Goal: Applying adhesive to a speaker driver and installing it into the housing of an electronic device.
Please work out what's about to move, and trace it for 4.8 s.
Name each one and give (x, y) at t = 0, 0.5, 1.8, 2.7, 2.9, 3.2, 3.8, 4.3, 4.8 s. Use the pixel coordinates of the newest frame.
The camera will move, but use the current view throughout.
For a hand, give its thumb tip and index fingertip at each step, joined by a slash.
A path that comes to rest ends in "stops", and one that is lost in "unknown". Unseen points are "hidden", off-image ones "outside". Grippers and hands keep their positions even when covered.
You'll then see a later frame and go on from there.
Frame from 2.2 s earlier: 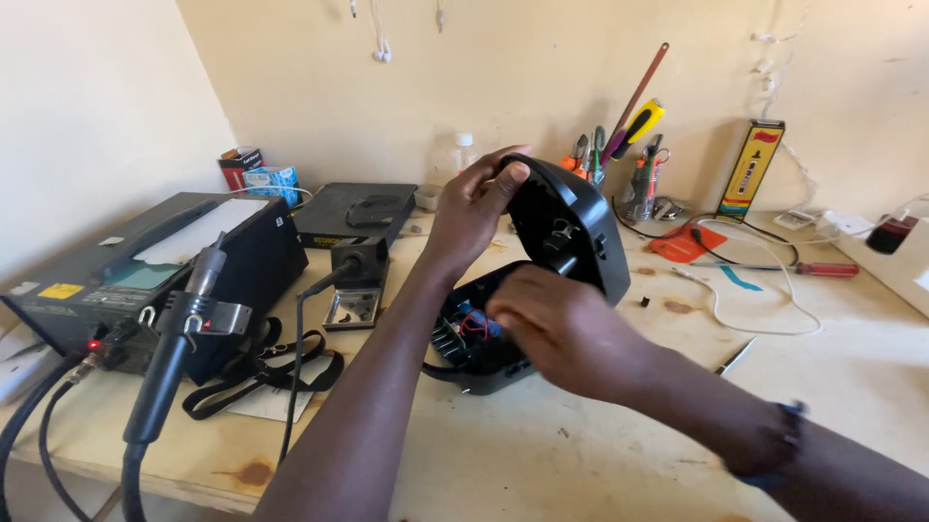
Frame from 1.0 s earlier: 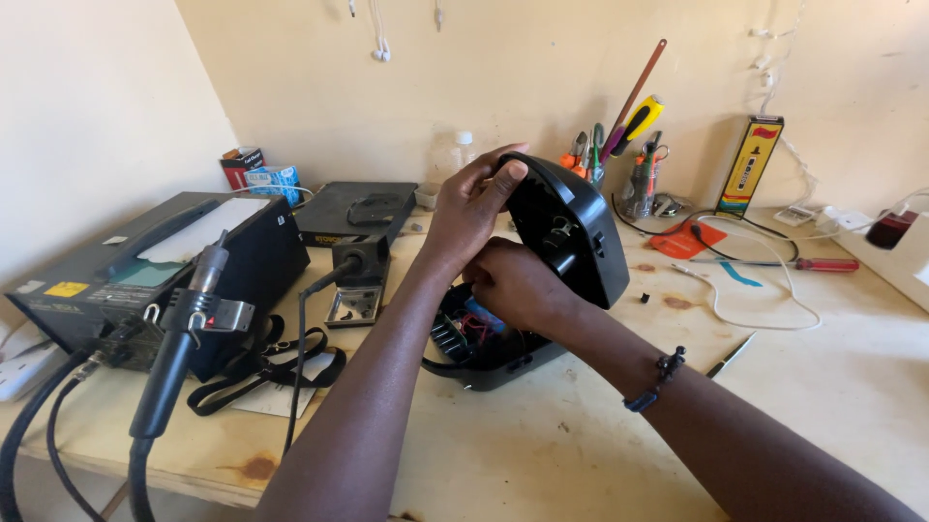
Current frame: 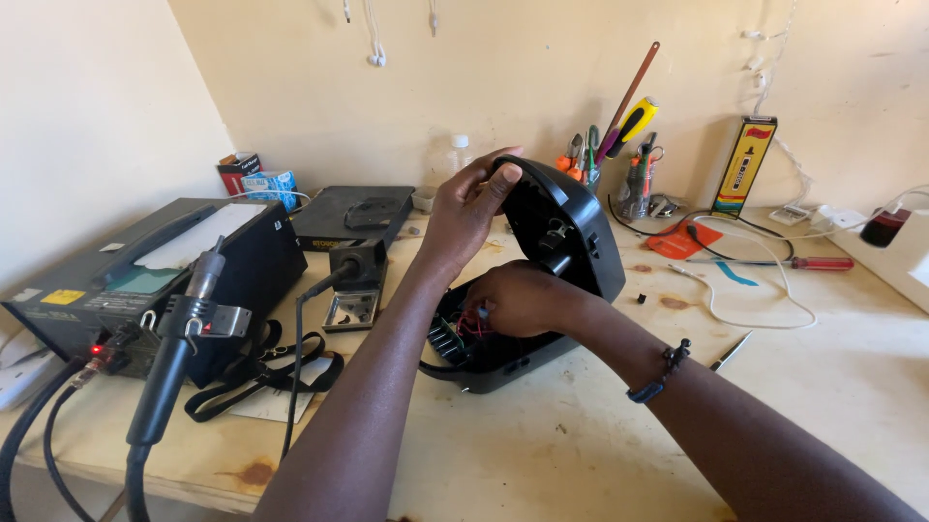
blue battery: (482, 309) (466, 304) (462, 297) (451, 309) (450, 310) (453, 302) (465, 291) stops
right hand: (484, 308)/(464, 313) (472, 313)/(476, 299) (467, 294)/(476, 295) (469, 309)/(434, 298) (467, 307)/(429, 302) (471, 303)/(451, 293) (467, 304)/(445, 278) (454, 292)/(451, 263) (444, 308)/(453, 284)

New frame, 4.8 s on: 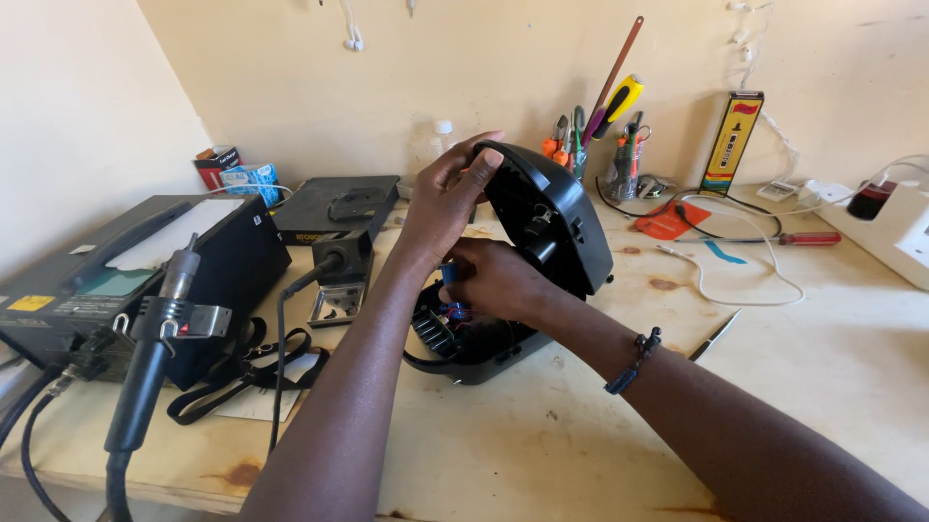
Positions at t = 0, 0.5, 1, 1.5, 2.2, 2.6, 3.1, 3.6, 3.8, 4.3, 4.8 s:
blue battery: (450, 277) (446, 293) (447, 288) (446, 289) (447, 292) (447, 297) (446, 299) (445, 296) (440, 292) (447, 278) (453, 270)
right hand: (430, 301)/(440, 275) (436, 273)/(441, 269) (443, 281)/(443, 272) (442, 286)/(433, 267) (443, 282)/(430, 267) (441, 281)/(442, 273) (433, 282)/(439, 275) (434, 286)/(438, 277) (439, 297)/(432, 271) (455, 281)/(441, 232) (459, 263)/(439, 247)

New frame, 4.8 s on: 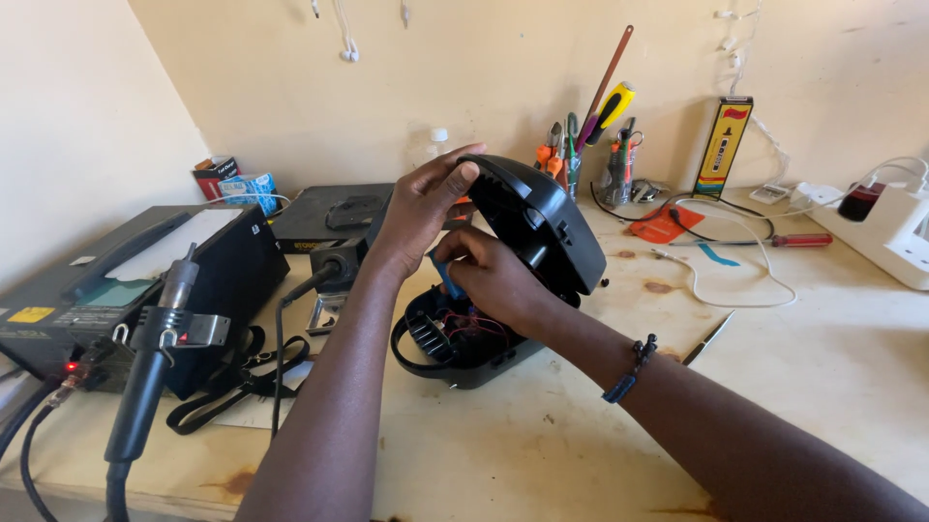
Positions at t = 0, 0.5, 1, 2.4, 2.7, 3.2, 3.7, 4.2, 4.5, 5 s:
blue battery: (447, 276) (449, 275) (440, 269) (437, 287) (427, 295) (424, 307) (431, 304) (434, 292) (440, 279) (438, 289)
right hand: (453, 269)/(433, 254) (458, 292)/(434, 263) (436, 280)/(431, 256) (435, 302)/(418, 273) (439, 290)/(427, 280) (444, 305)/(433, 295) (440, 305)/(424, 294) (436, 291)/(421, 285) (440, 281)/(426, 265) (436, 298)/(421, 279)

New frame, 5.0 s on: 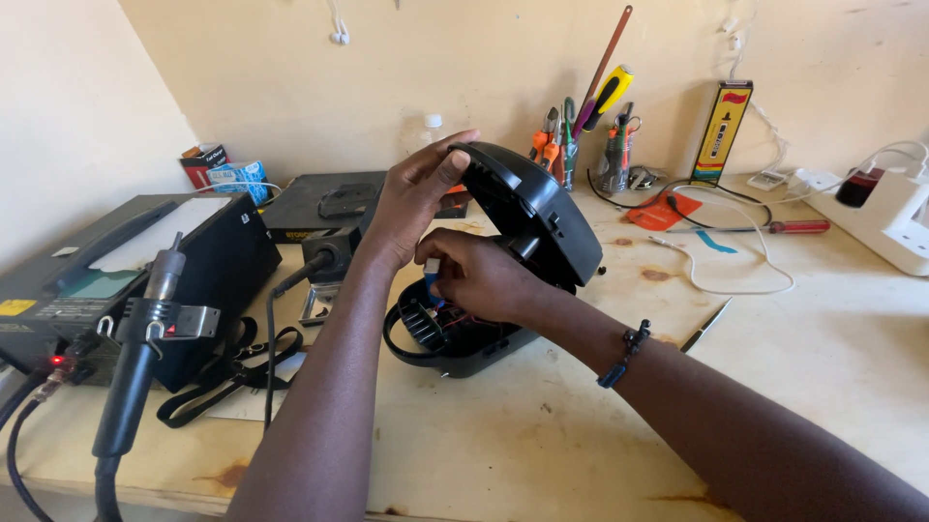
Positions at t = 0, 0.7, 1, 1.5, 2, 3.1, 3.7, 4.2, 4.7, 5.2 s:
black housing half with round opening: (530, 209) (531, 209) (528, 209) (528, 215) (523, 201) (546, 191) (534, 197) (549, 184) (562, 189) (579, 206)
blue battery: (433, 278) (436, 293) (436, 295) (448, 302) stops
round black speaker driver: hidden hidden hidden (484, 257) (484, 257) (514, 234) (517, 223) (524, 242) (512, 248) (507, 256)
left hand: (471, 149)/(476, 129) (469, 150)/(474, 129) (469, 151)/(474, 129) (472, 147)/(474, 127) (477, 154)/(475, 128) (534, 244)/(502, 208) (542, 232)/(529, 232) (523, 282)/(525, 213) (508, 284)/(519, 220) (501, 290)/(515, 228)
right hand: (431, 287)/(416, 268) (438, 285)/(417, 262) (435, 276)/(426, 276) (496, 195)/(476, 191) (501, 196)/(497, 134) (548, 144)/(537, 127) (533, 184)/(516, 136) (560, 143)/(546, 119) (604, 120)/(583, 127) (636, 132)/(600, 153)

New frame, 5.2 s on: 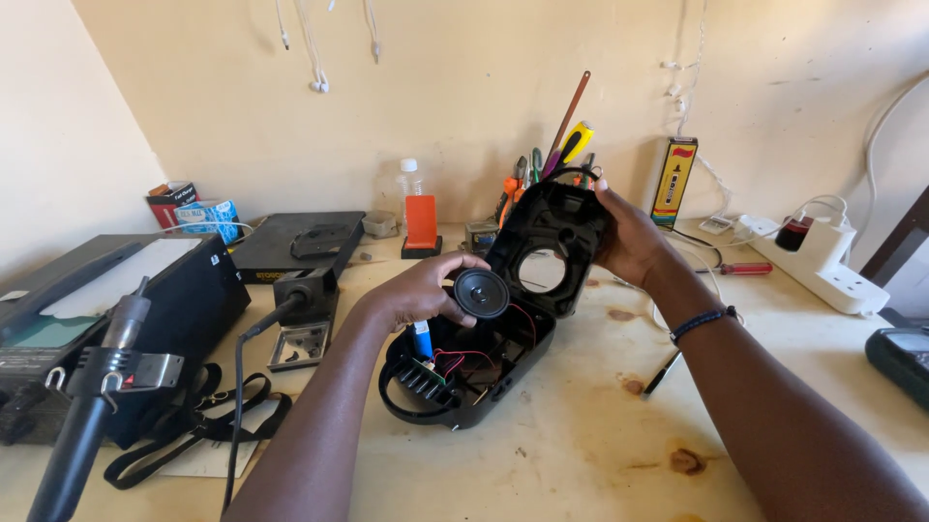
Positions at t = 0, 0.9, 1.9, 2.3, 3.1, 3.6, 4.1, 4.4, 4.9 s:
black housing half with round opening: (549, 245) (555, 265) (544, 267) stops
yellow adhesive box: (672, 181) (672, 181) (672, 181) (672, 181) (658, 183) (661, 81) (499, 162) (473, 173) (437, 174)
left hand: (476, 326)/(489, 265) (471, 325)/(483, 265) (460, 335)/(478, 272) (463, 315)/(471, 263) (439, 254)/(443, 275) (419, 213)/(429, 247) (467, 218)/(476, 158) (430, 212)/(466, 169) (409, 202)/(436, 169)
right hand: (599, 179)/(566, 197) (590, 224)/(596, 236) (577, 231)/(584, 250) (588, 230)/(600, 250) (647, 160)/(679, 147) (712, 55)/(743, 57) (517, 137)/(528, 150) (513, 179)/(513, 154) (501, 184)/(491, 162)

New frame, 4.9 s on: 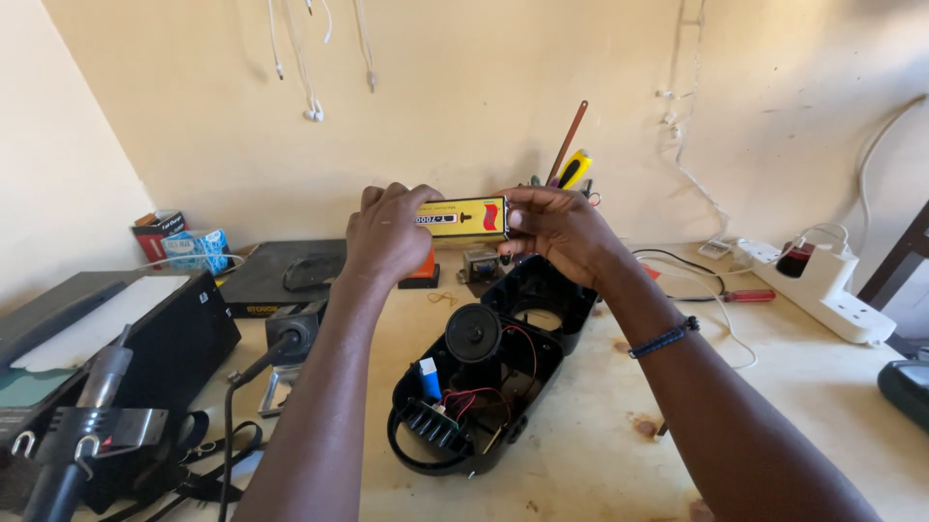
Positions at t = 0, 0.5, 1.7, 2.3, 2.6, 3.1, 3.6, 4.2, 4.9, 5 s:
yellow adhesive box: (447, 219) (446, 219) (438, 223) (413, 283) (425, 323) stops
silver and yellow adhesive tube: hidden hidden (496, 210) (545, 207) (583, 230) (502, 226) (483, 229) (470, 233) stops
left hand: (410, 236)/(437, 202) (419, 238)/(443, 205) (408, 232)/(426, 205) (385, 321)/(384, 297) (423, 314)/(401, 291) (513, 253)/(500, 224) (500, 248)/(476, 222) (490, 259)/(467, 228) (475, 262)/(466, 229) (480, 264)/(469, 231)
right hand: (506, 219)/(495, 197) (498, 225)/(491, 199) (514, 206)/(508, 204) (607, 159)/(603, 157) (615, 159)/(606, 160) (513, 184)/(516, 189) (507, 198)/(507, 189) (497, 214)/(500, 194) (501, 226)/(498, 218) (504, 232)/(498, 214)

